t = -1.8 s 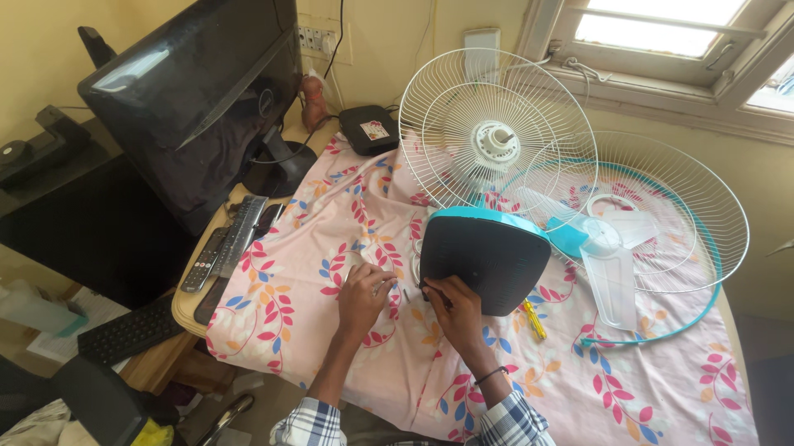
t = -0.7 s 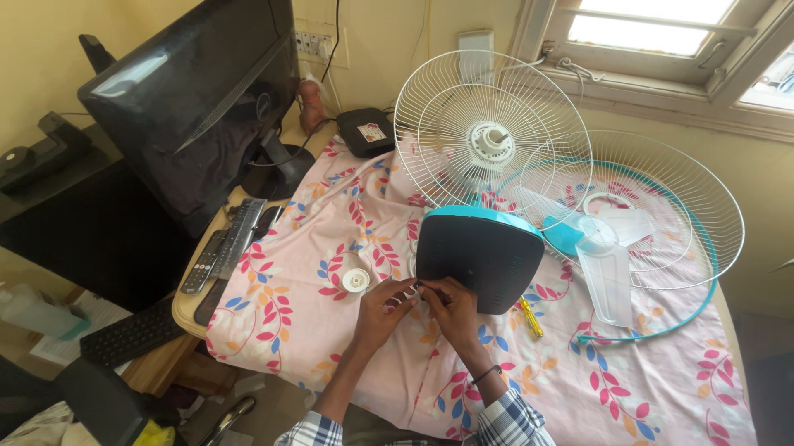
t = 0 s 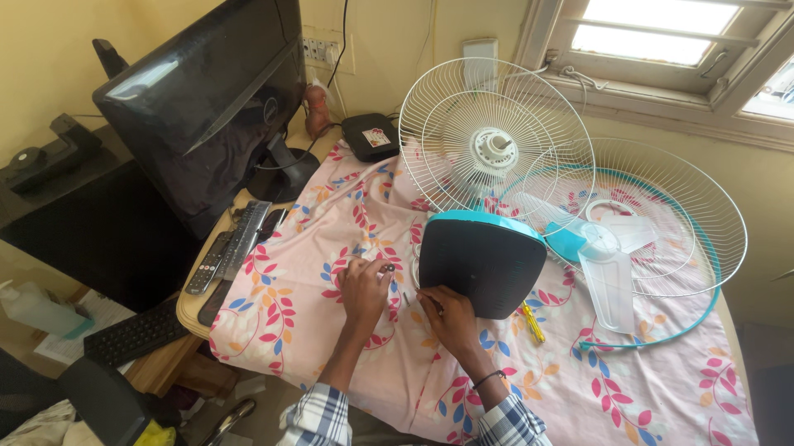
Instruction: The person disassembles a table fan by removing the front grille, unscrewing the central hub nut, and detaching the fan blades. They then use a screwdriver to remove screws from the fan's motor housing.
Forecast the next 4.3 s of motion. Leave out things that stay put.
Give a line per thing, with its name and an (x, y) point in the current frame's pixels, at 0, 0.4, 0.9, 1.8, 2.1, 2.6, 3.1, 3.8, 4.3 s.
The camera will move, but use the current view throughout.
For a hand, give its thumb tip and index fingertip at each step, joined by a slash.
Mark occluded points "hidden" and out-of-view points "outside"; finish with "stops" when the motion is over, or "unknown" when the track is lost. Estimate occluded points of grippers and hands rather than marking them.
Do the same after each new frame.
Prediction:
table fan with black and teal base: (481, 245) (481, 245) (481, 245) (481, 248) (481, 248) (483, 240) (486, 244) (489, 234) (497, 238)
yellow screwdriver: (530, 320) (530, 320) (530, 320) (529, 311) (544, 312) (531, 307) (460, 309) (461, 316) (454, 311)
left hand: (392, 276)/(388, 267) (383, 280)/(382, 265) (417, 284)/(401, 255) (446, 283)/(445, 268) (446, 281)/(444, 263) (446, 272)/(443, 253) (439, 274)/(446, 257) (432, 261)/(442, 242) (442, 261)/(452, 246)
right hand: (421, 296)/(420, 289) (421, 297)/(419, 292) (446, 309)/(445, 304) (523, 316)/(534, 303) (538, 308)/(548, 300) (523, 313)/(540, 305) (464, 321)/(463, 303) (460, 327)/(469, 316) (457, 322)/(461, 311)

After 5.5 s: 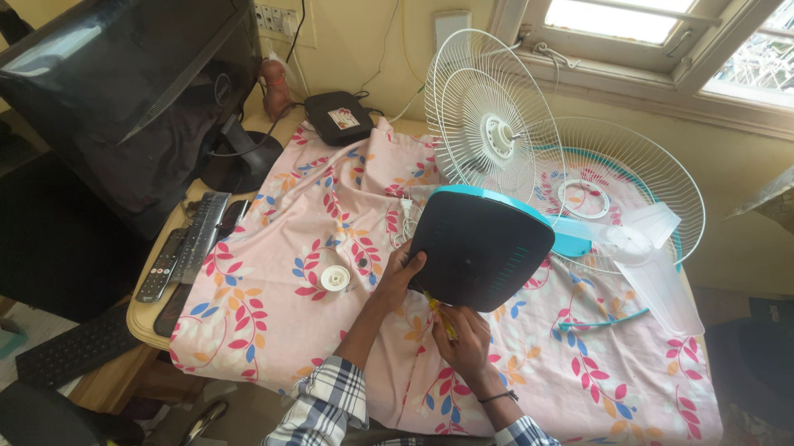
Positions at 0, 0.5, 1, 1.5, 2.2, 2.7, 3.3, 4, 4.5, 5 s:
table fan with black and teal base: (481, 229) (480, 231) (485, 229) (483, 230) (480, 228) (484, 228) (486, 226) (483, 226) (487, 220) (496, 214)
yellow screwdriver: (438, 312) (432, 318) (433, 316) (432, 316) (430, 317) (427, 319) (426, 318) (420, 318) (430, 315) (437, 311)
left hand: (424, 254)/(436, 238) (423, 258)/(435, 245) (419, 261)/(434, 252) (421, 258)/(434, 246) (420, 256)/(431, 256) (419, 257)/(434, 251) (417, 255)/(433, 252) (411, 253)/(429, 254) (409, 254)/(428, 253) (413, 256)/(432, 241)
right hand: (438, 314)/(441, 307) (434, 324)/(437, 319) (436, 326)/(439, 319) (431, 326)/(438, 319) (430, 327)/(436, 322) (426, 329)/(432, 321) (423, 329)/(430, 323) (430, 342)/(422, 320) (430, 343)/(423, 322) (434, 325)/(443, 311)

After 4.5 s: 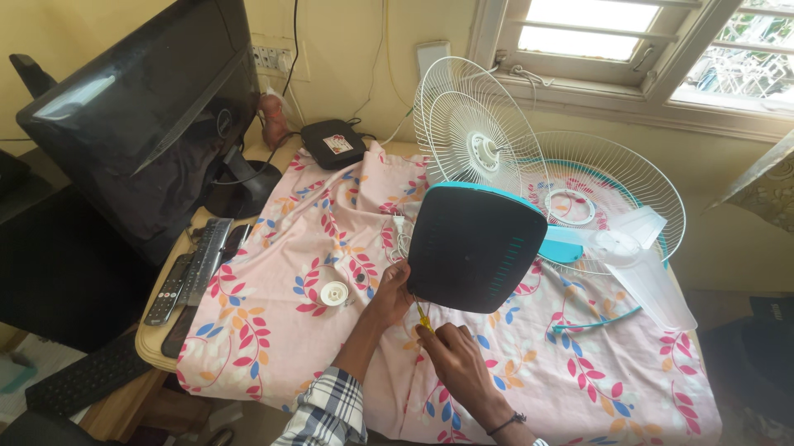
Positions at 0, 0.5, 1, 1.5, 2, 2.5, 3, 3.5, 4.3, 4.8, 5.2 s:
right hand: (427, 349)/(419, 328) (430, 331)/(437, 317) (430, 330)/(436, 316) (427, 329)/(434, 318) (423, 329)/(432, 320) (421, 330)/(425, 318) (428, 353)/(413, 332) (421, 335)/(427, 318) (419, 332)/(432, 313) (425, 334)/(422, 325) (411, 346)/(415, 319)

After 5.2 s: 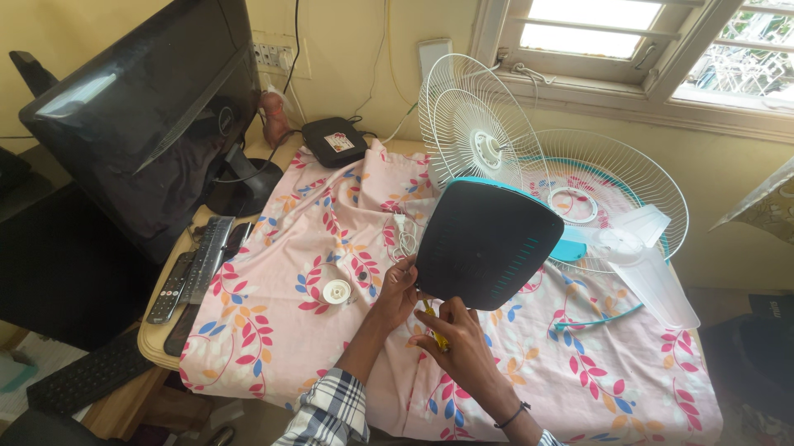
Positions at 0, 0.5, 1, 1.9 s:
right hand: (414, 342)/(418, 315) (427, 322)/(434, 318) (415, 338)/(414, 313) (429, 333)/(425, 316)

